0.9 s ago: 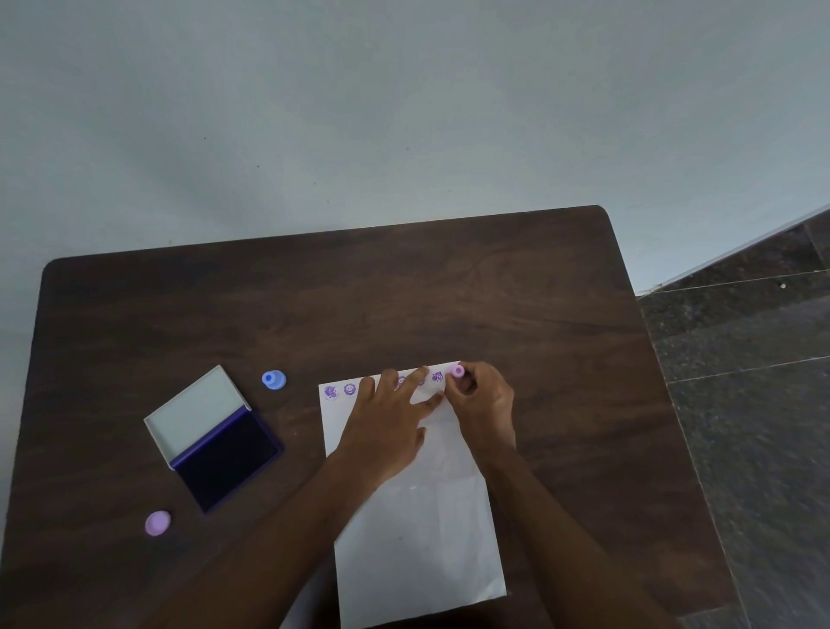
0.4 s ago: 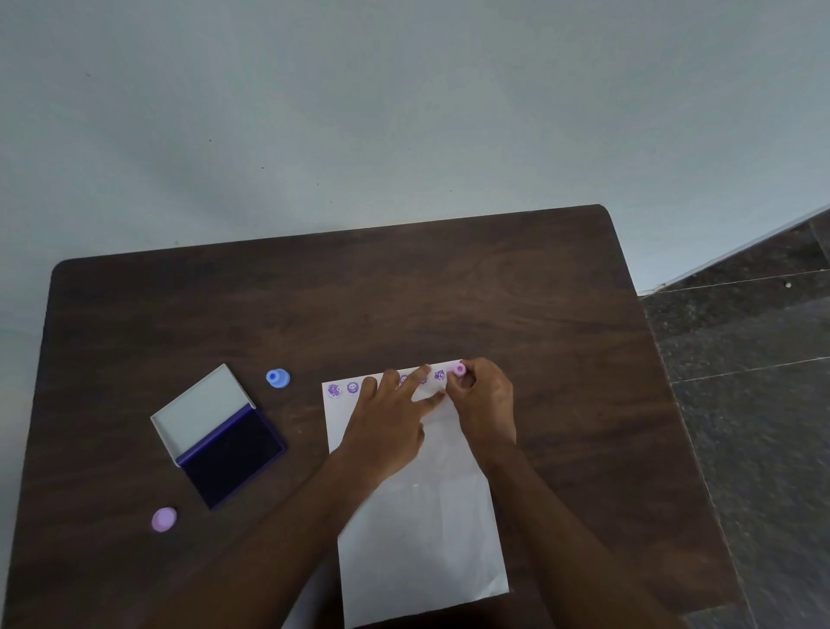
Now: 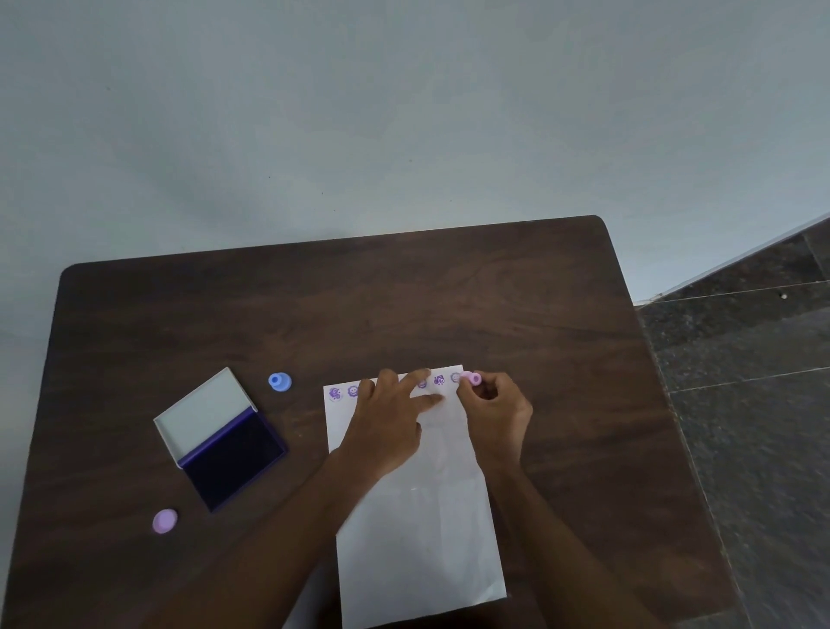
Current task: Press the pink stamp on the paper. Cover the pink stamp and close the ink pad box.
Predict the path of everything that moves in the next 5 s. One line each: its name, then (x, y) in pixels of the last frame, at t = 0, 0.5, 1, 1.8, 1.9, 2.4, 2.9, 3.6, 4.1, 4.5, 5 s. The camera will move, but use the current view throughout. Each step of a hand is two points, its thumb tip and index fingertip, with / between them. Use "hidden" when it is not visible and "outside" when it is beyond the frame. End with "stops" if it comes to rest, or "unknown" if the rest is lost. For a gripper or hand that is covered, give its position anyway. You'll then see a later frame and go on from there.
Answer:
pink stamp: (471, 379) (431, 390) (319, 419) (181, 494) (179, 492) (182, 491) (176, 496) (159, 512) (161, 510) (173, 494) (285, 394)
round pink stamp cap: (165, 521) (165, 521) (165, 521) (165, 521) (165, 521) (154, 525) (124, 521) (156, 516) (145, 520) (161, 503) (282, 401)
left hand: (422, 417)/(442, 384) (394, 411)/(397, 387) (257, 476)/(259, 458) (162, 544)/(131, 524) (171, 536)/(138, 518) (147, 527)/(142, 521) (96, 542)/(121, 513) (149, 532)/(146, 514) (143, 536)/(134, 522) (159, 531)/(137, 496) (237, 437)/(234, 421)
right hand: (467, 377)/(470, 385) (430, 387)/(433, 386) (312, 415)/(317, 415) (162, 497)/(186, 477) (159, 498)/(184, 477) (167, 495)/(186, 475) (160, 503)/(176, 483) (153, 522)/(163, 493) (156, 522)/(168, 495) (169, 503)/(177, 474) (275, 397)/(285, 384)

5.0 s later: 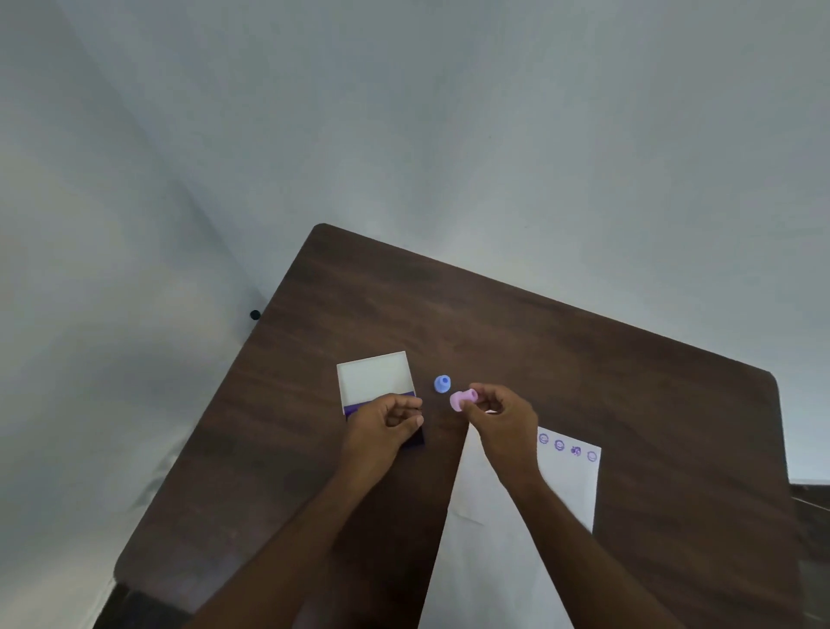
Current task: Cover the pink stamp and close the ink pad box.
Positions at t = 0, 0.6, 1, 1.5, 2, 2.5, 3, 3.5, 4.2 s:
purple ink pad box with white lid: (377, 392) (377, 392) (377, 392) (377, 392) (377, 392) (377, 392) (379, 404) (382, 419) (383, 428)
left hand: (419, 414)/(417, 400) (449, 407)/(439, 392) (448, 405)/(439, 390) (448, 408)/(439, 393) (440, 405)/(429, 392) (346, 384)/(347, 385) (315, 363)/(333, 368) (279, 377)/(328, 389) (330, 410)/(345, 427)
right hand: (460, 397)/(467, 390) (464, 380)/(464, 396) (459, 384)/(464, 388) (460, 390)/(466, 387) (466, 395)/(472, 383) (400, 378)/(402, 361) (398, 377)/(403, 350) (434, 387)/(432, 368) (427, 423)/(426, 428)

